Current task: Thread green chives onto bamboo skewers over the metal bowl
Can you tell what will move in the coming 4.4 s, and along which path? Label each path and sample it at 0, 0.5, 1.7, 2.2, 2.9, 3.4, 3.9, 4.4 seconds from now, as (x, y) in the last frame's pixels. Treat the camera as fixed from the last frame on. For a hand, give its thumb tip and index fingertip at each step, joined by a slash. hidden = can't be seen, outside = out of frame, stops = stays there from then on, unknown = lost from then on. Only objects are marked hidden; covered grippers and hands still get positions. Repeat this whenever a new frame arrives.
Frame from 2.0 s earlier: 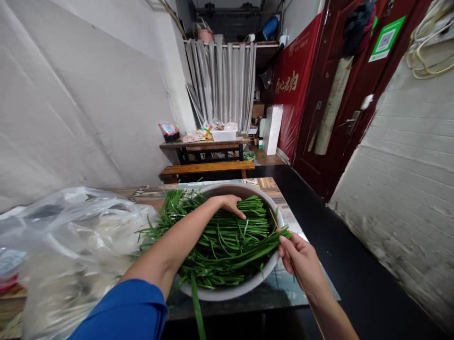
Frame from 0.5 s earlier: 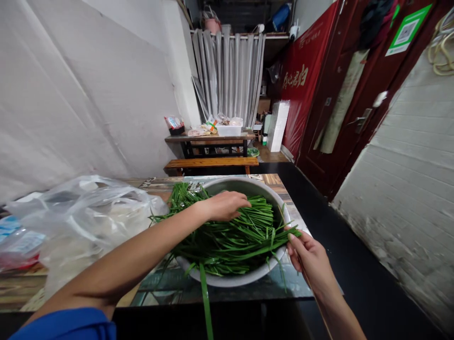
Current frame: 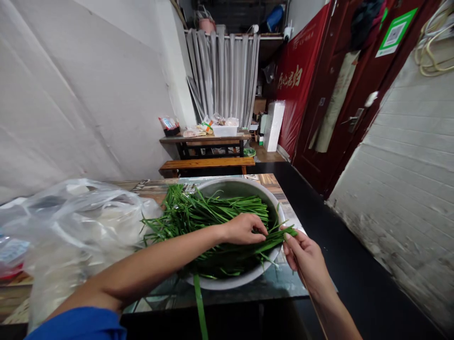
bamboo skewer threaded with green chives: (283, 234) (283, 236) (279, 233) (279, 231) (279, 231) (278, 231) (276, 226) (275, 225)
left hand: (266, 242)/(268, 238) (247, 204)/(250, 202) (257, 215)/(257, 216) (255, 208)/(255, 207) (253, 207)/(255, 208) (257, 204)/(257, 204) (258, 201)/(260, 199) (261, 203)/(261, 201)
right hand: (286, 234)/(282, 234) (286, 236)/(280, 233) (282, 234)/(277, 232) (280, 233)/(275, 230) (281, 232)/(276, 229) (280, 231)/(276, 228) (277, 227)/(273, 226) (276, 226)/(273, 226)

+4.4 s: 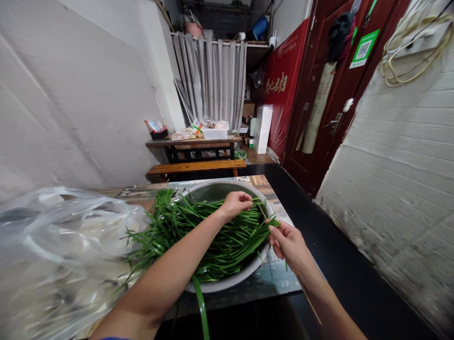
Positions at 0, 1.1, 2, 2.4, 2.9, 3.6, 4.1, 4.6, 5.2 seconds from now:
single green chive: hidden hidden hidden hidden (244, 200) (249, 199) stops
left hand: (254, 204)/(254, 202) (258, 203)/(258, 204) (237, 204)/(238, 202) (241, 208)/(240, 205) (245, 199)/(245, 202) (254, 198)/(254, 204) (257, 199)/(257, 206) stops
right hand: (269, 225)/(266, 225) (270, 224)/(266, 226) (271, 229)/(272, 235) (269, 226)/(270, 231) (267, 224)/(266, 226) stops

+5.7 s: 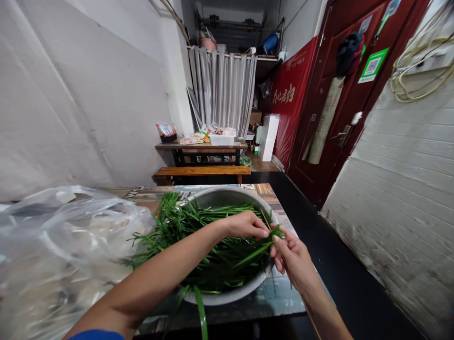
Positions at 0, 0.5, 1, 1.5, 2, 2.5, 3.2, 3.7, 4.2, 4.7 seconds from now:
single green chive: hidden hidden hidden (246, 211) (257, 209) (259, 210) hidden hidden hidden hidden
single green chive: hidden hidden hidden hidden hidden hidden hidden (250, 206) (260, 210) (262, 210)
left hand: (268, 232)/(269, 236) (244, 215)/(247, 215) (249, 214)/(250, 213) (248, 210)/(248, 211) (260, 211)/(260, 215) (262, 214)/(263, 214) (250, 214)/(253, 215) (250, 207)/(251, 207) (262, 213)/(262, 212) (264, 212)/(264, 211)
right hand: (275, 235)/(272, 229) (277, 240)/(274, 239) (276, 239)/(274, 239) (276, 236)/(273, 237) (274, 233)/(271, 233) (275, 232)/(272, 232) (279, 242)/(275, 242) (277, 239)/(273, 238) stops

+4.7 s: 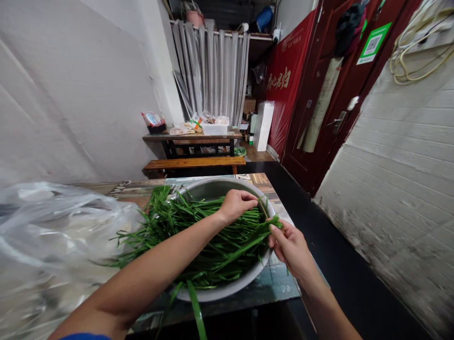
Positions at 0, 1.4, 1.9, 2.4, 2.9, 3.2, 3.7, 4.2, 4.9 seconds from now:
single green chive: hidden (248, 199) (255, 201) (257, 202) (258, 202) (259, 203) (264, 224) hidden hidden
left hand: (259, 203)/(258, 202) (248, 200)/(249, 200) (258, 203)/(259, 204) (261, 204)/(260, 204) (261, 205)/(261, 204) (262, 205)/(262, 205) (259, 223)/(267, 219) (240, 201)/(241, 201) (242, 202)/(242, 198)

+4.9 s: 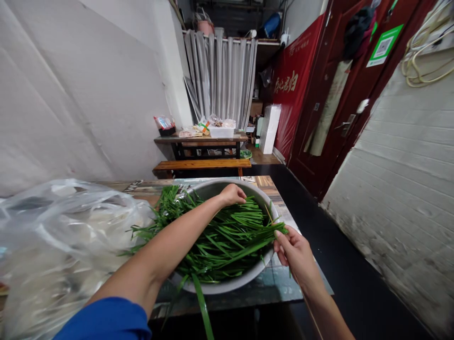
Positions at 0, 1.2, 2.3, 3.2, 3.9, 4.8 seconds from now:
single green chive: hidden (249, 207) (255, 206) (258, 206) (259, 207) hidden
left hand: (246, 203)/(246, 200) (249, 208)/(250, 207) (256, 209)/(259, 206) (261, 205)/(261, 206) (261, 208)/(262, 205) (250, 219)/(260, 216)

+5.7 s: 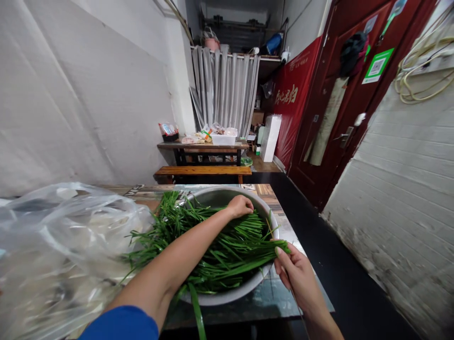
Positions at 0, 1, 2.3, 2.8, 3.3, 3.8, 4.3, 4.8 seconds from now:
bamboo skewer threaded with green chives: (275, 246) (272, 234) (273, 235) (272, 236) (279, 234) (289, 197) (291, 260) (279, 232)
single green chive: (253, 211) (264, 207) (260, 209) (262, 213) hidden hidden hidden hidden
left hand: (252, 212)/(253, 211) (268, 209)/(267, 209) (265, 202)/(266, 205) (265, 215)/(267, 214) (247, 241)/(257, 230) (203, 246)/(203, 247) (241, 228)/(245, 228) (254, 218)/(256, 219)
right hand: (277, 248)/(271, 246) (273, 235)/(273, 243) (275, 236)/(274, 243) (275, 236)/(272, 241) (283, 237)/(279, 227) (297, 200)/(290, 192) (292, 265)/(287, 258) (284, 236)/(283, 247)

